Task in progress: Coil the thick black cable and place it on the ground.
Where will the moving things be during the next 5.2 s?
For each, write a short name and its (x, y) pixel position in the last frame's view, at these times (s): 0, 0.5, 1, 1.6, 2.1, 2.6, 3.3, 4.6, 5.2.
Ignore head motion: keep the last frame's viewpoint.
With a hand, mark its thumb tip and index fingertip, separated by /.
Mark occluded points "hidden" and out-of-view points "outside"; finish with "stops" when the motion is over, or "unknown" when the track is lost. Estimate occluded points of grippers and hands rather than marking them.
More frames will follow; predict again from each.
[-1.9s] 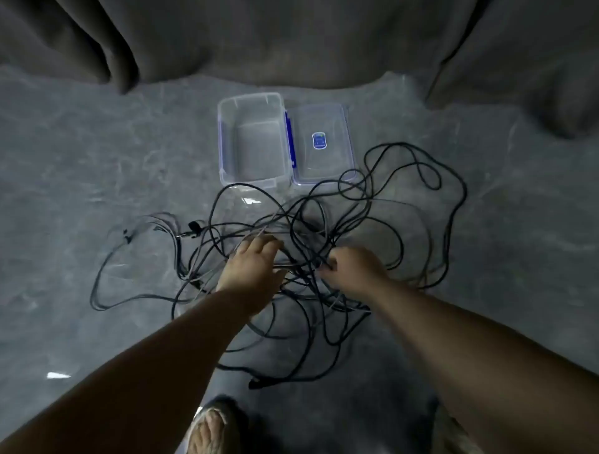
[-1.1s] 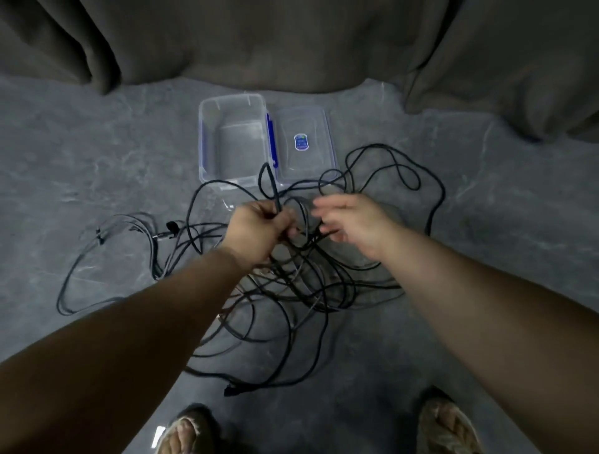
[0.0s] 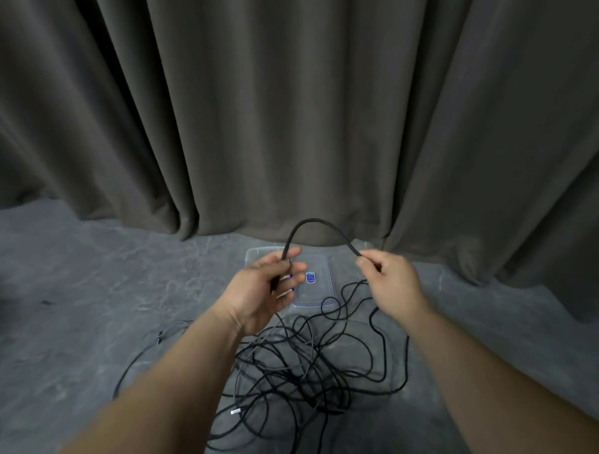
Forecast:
thick black cable: (320, 221) (313, 249) (303, 271) (317, 253) (319, 257) (301, 269) (322, 256) (322, 261) (327, 262)
left hand: (290, 263)/(303, 252) (273, 240)/(267, 231) (290, 256)/(296, 249) (310, 243)/(333, 251) (321, 254)/(335, 251) (290, 246)/(297, 234) (310, 239)/(317, 250) (308, 233)/(311, 254) (313, 237)/(330, 250)
right hand: (361, 256)/(358, 249) (361, 290)/(356, 280) (337, 271)/(326, 272) (332, 239)/(336, 241) (334, 240)/(335, 252) (346, 268)/(355, 272) (325, 245)/(326, 250) (325, 224)/(340, 244) (336, 220)/(342, 252)

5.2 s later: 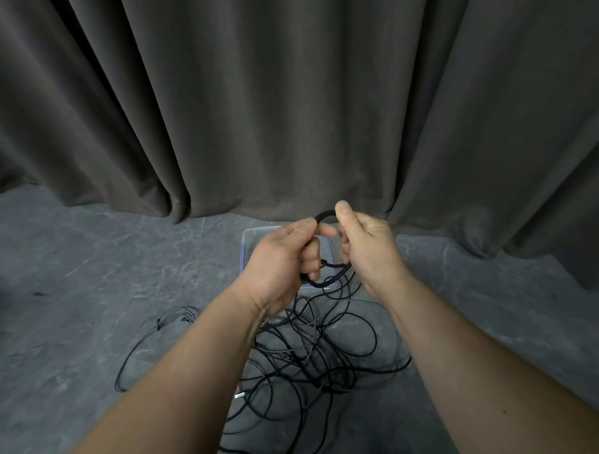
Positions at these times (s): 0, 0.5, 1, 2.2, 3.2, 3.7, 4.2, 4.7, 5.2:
thick black cable: (328, 248) (310, 241) (317, 243) (247, 198) (310, 245) (319, 242) (314, 236) (251, 212) (256, 215)
left hand: (311, 221)/(332, 235) (281, 206)/(284, 231) (296, 211)/(300, 234) (207, 190)/(213, 207) (294, 223)/(300, 241) (304, 215)/(302, 237) (294, 208)/(301, 230) (208, 195)/(223, 207) (226, 198)/(235, 212)
right hand: (337, 199)/(345, 236) (330, 213)/(317, 221) (334, 217)/(321, 220) (333, 244)/(338, 244) (307, 234)/(336, 235) (325, 213)/(311, 206) (325, 202)/(321, 223) (326, 245)/(323, 240) (333, 229)/(328, 231)

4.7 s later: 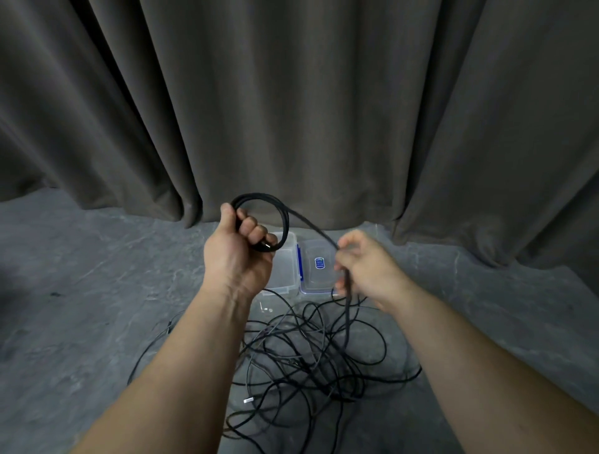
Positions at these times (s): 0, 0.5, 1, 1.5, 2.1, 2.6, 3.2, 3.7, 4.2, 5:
thick black cable: (267, 220) (271, 222) (289, 233) (317, 252) (322, 255) (331, 252) (337, 252) (266, 219) (287, 232) (325, 253)
left hand: (227, 202)/(241, 215) (243, 205)/(253, 220) (277, 216)/(280, 228) (307, 228)/(314, 242) (311, 233)/(316, 253) (333, 231)/(328, 237) (333, 230)/(334, 247) (233, 201)/(237, 221) (283, 221)/(282, 235) (313, 231)/(329, 234)
right hand: (339, 253)/(337, 248) (346, 237)/(342, 239) (342, 265)/(315, 270) (319, 248)/(330, 239) (322, 244)/(335, 243) (333, 223)/(330, 207) (345, 206)/(337, 229) (336, 279)/(337, 269) (329, 264)/(311, 271) (328, 226)/(333, 217)

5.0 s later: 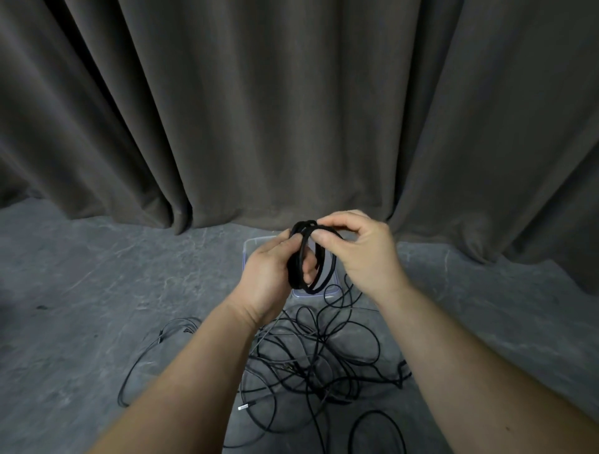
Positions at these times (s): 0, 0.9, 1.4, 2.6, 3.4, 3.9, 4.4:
thick black cable: (311, 256) (320, 251) (327, 243) (329, 243) (320, 241) (268, 218) (263, 228)
left hand: (299, 235)/(315, 238) (330, 240)/(329, 240) (332, 248)/(333, 225) (325, 247)/(320, 226) (310, 219)/(323, 238) (239, 199)/(242, 217) (254, 211)/(256, 231)
right hand: (313, 230)/(317, 221) (332, 217)/(327, 232) (344, 209)/(333, 219) (346, 214)/(336, 216) (331, 212)/(313, 225) (327, 259)/(323, 249) (312, 259)/(290, 262)

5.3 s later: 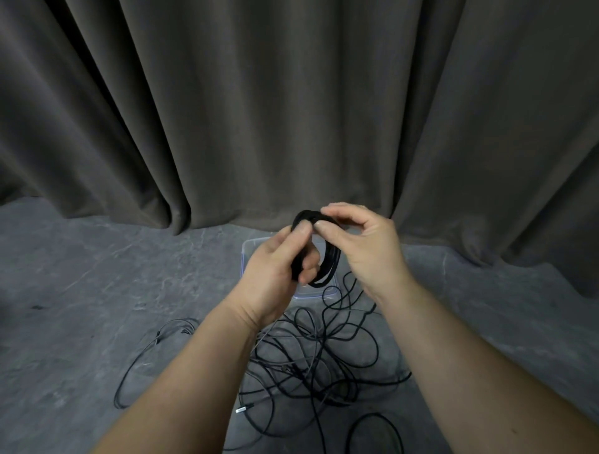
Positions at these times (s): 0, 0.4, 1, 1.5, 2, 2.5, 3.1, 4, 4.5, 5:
thick black cable: (316, 249) (319, 254) (302, 240) (307, 244) (309, 249) (255, 217) (245, 224) (259, 234) (302, 250) (297, 244)
left hand: (313, 226)/(316, 237) (319, 224)/(323, 251) (285, 220)/(290, 237) (291, 219)/(303, 242) (317, 236)/(316, 248) (234, 200)/(231, 217) (226, 208)/(226, 222) (252, 220)/(256, 235) (298, 237)/(303, 250) (284, 221)/(288, 238)
right hand: (315, 223)/(320, 209) (326, 216)/(313, 218) (292, 288)/(313, 195) (293, 295)/(311, 198) (296, 291)/(303, 204) (341, 254)/(344, 252) (330, 228)/(328, 224) (332, 266)/(345, 283) (323, 260)/(311, 267) (311, 234)/(323, 240)

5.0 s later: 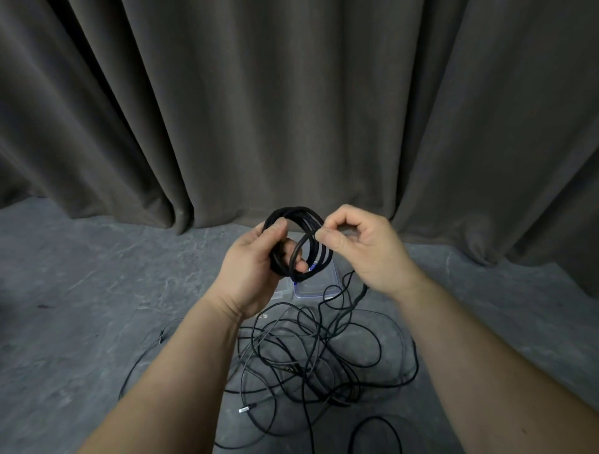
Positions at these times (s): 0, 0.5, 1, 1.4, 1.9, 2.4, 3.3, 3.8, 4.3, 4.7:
thick black cable: (299, 243) (301, 246) (304, 247) (298, 242) (320, 255) (316, 254) (302, 237) (233, 220) (248, 229) (311, 264)
left hand: (285, 221)/(289, 237) (299, 225)/(308, 232) (307, 230)/(312, 240) (291, 219)/(303, 233) (313, 220)/(311, 257) (318, 228)/(314, 252) (280, 209)/(282, 229) (203, 204)/(203, 223) (246, 212)/(249, 227) (296, 227)/(305, 260)
right hand: (312, 233)/(324, 239) (312, 236)/(318, 237) (318, 238)/(328, 245) (323, 225)/(328, 236) (322, 216)/(325, 229) (319, 215)/(319, 202) (322, 227)/(307, 250) (325, 242)/(345, 266) (313, 271)/(319, 278) (312, 235)/(297, 240)

